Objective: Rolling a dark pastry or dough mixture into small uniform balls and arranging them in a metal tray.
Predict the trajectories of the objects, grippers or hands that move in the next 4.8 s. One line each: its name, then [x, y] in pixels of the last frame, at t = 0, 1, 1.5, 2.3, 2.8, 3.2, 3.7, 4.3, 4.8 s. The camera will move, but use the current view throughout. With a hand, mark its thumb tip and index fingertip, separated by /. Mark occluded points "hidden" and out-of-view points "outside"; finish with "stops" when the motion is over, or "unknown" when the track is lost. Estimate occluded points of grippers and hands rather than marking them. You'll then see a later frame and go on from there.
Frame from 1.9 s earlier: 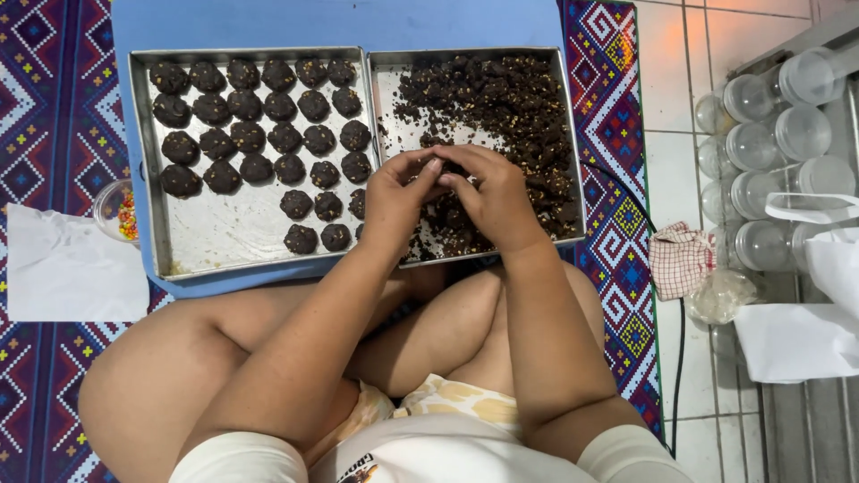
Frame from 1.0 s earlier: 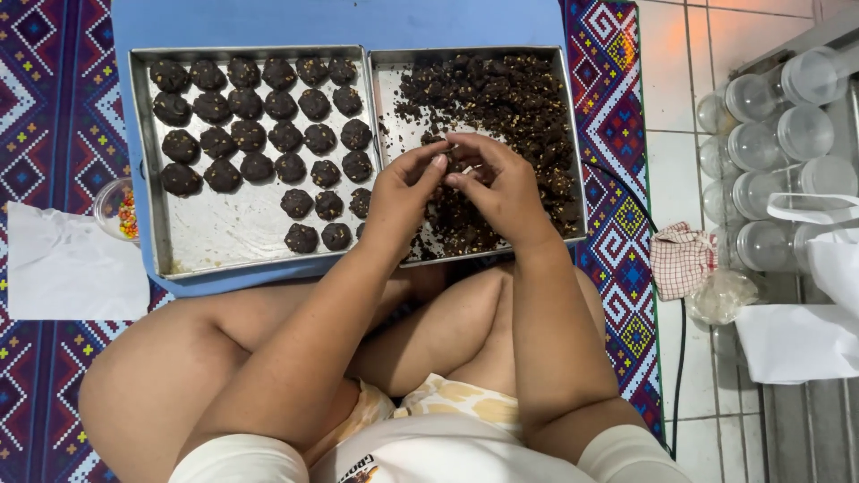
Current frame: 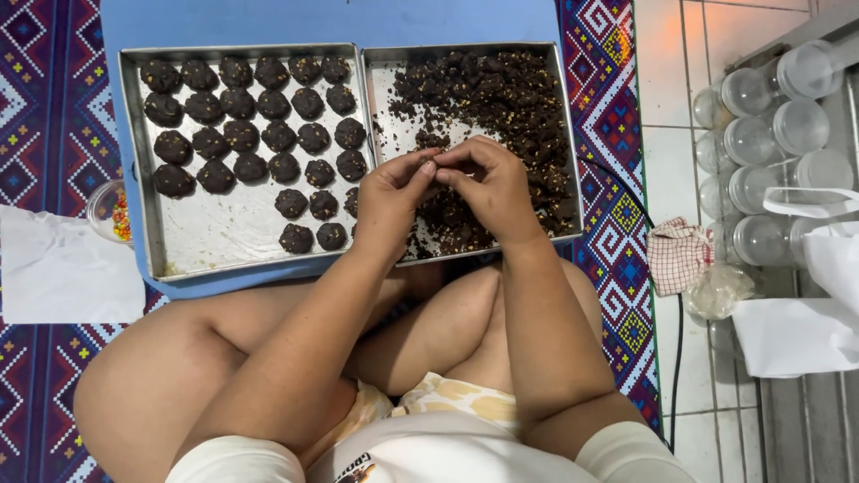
left hand: [430, 167]/[432, 150] [417, 153]/[425, 144] [425, 155]/[427, 144] [433, 160]/[429, 148] [438, 164]/[434, 153] [438, 162]/[434, 157] [431, 158]/[426, 150] stops
right hand: [432, 173]/[439, 161] [435, 172]/[445, 132] [438, 166]/[444, 140] [438, 162]/[440, 144] [442, 172]/[444, 144] [439, 169]/[440, 154] [438, 161]/[436, 151] [443, 165]/[442, 152] [442, 169]/[447, 148]

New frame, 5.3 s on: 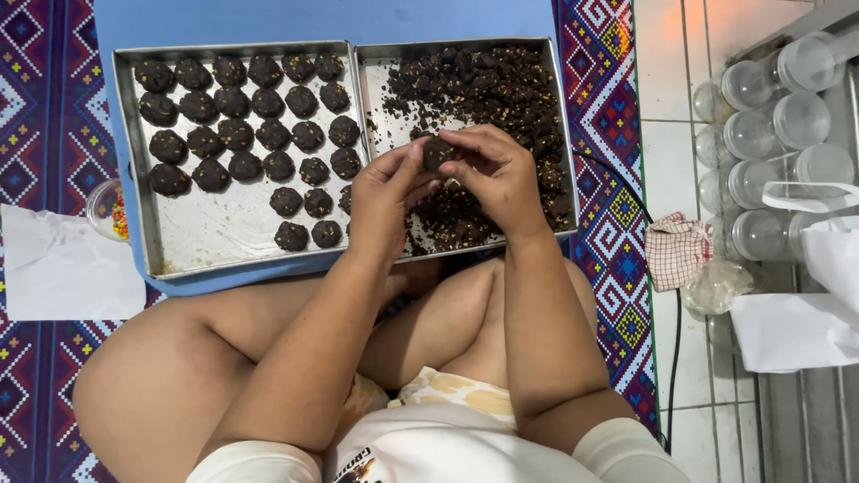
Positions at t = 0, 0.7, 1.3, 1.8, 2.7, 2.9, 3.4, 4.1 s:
left hand: [417, 149]/[426, 144] [424, 153]/[426, 139] [438, 164]/[432, 152] [433, 161]/[429, 146] [427, 158]/[428, 153] [431, 161]/[424, 146] [429, 160]/[427, 151] [421, 159]/[426, 152]

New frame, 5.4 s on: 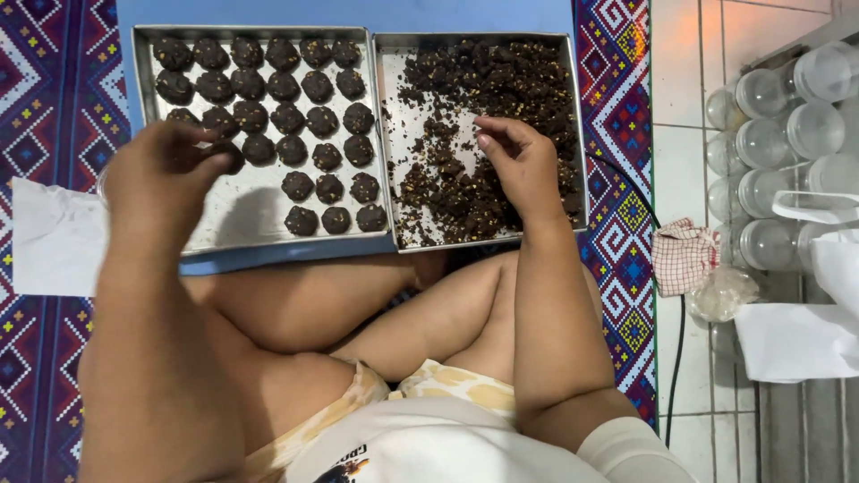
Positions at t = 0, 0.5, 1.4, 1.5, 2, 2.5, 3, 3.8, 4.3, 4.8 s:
dark nut-speckled dough ball: [215, 154] [189, 190] stops
dark nut-speckled dough ball: hidden hidden hidden hidden [413, 165] [408, 156] [462, 149] [486, 137] [470, 148] [466, 145]
left hand: [224, 167]/[207, 142] [175, 192]/[167, 179] [247, 169]/[253, 154] [260, 170]/[265, 156] [272, 171]/[281, 157] [357, 166]/[362, 144] [442, 135]/[449, 128] [461, 149]/[462, 126] [458, 140]/[458, 124] [453, 140]/[456, 127]
right hand: [480, 142]/[477, 122] [482, 147]/[476, 126] [457, 141]/[446, 128] [469, 129]/[457, 112] [414, 206]/[398, 169] [422, 166]/[404, 162] [448, 165]/[449, 132] [487, 139]/[483, 114] [461, 153]/[464, 129] [489, 133]/[488, 117]

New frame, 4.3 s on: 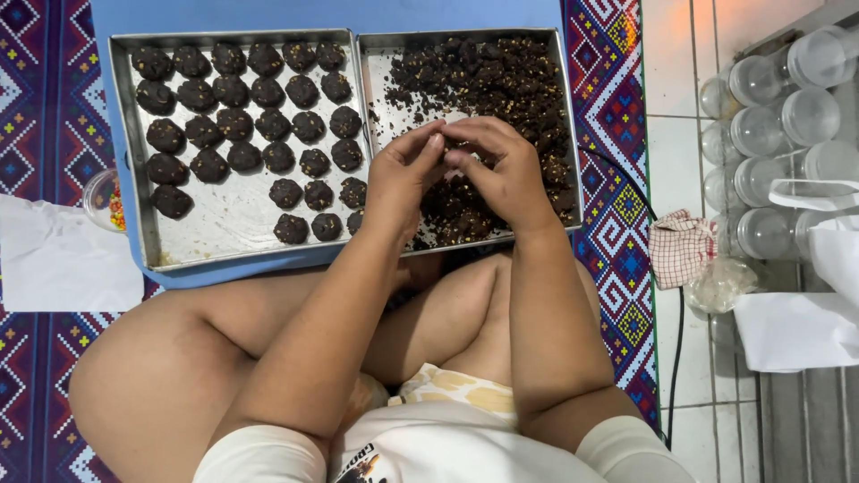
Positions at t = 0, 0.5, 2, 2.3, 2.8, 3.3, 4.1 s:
left hand: [440, 140]/[440, 124] [435, 140]/[438, 127] [436, 150]/[432, 139] [440, 145]/[434, 132] [436, 142]/[430, 132] [442, 147]/[437, 138] [437, 155]/[431, 128]
right hand: [443, 153]/[445, 129] [470, 132]/[468, 116] [439, 155]/[443, 136] [445, 147]/[447, 135] [435, 159]/[440, 127] [444, 156]/[450, 136] [448, 154]/[452, 130]

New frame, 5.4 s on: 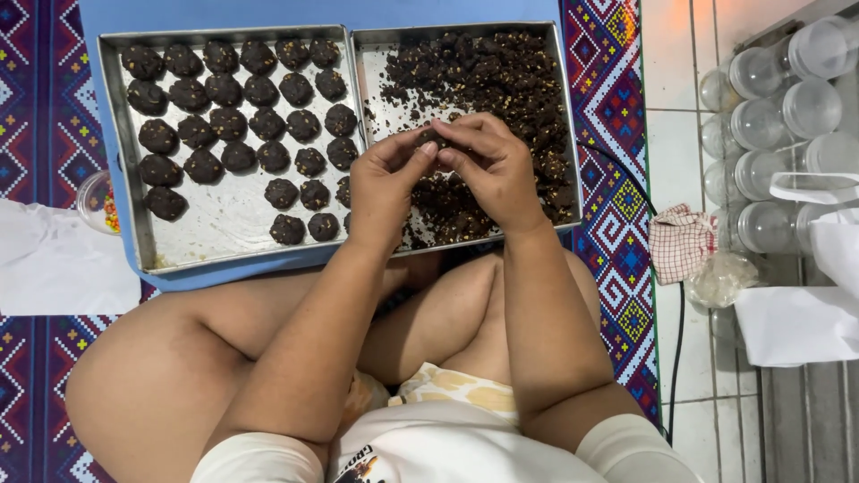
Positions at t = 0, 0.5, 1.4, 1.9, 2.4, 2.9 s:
left hand: [430, 149]/[426, 131] [433, 152]/[427, 131] [433, 152]/[429, 131] [433, 160]/[431, 143] [435, 155]/[431, 140] [417, 136]/[429, 141]
right hand: [437, 150]/[435, 123] [461, 134]/[449, 105] [445, 143]/[445, 122] [451, 156]/[440, 136] [441, 163]/[443, 131] [438, 157]/[432, 139]

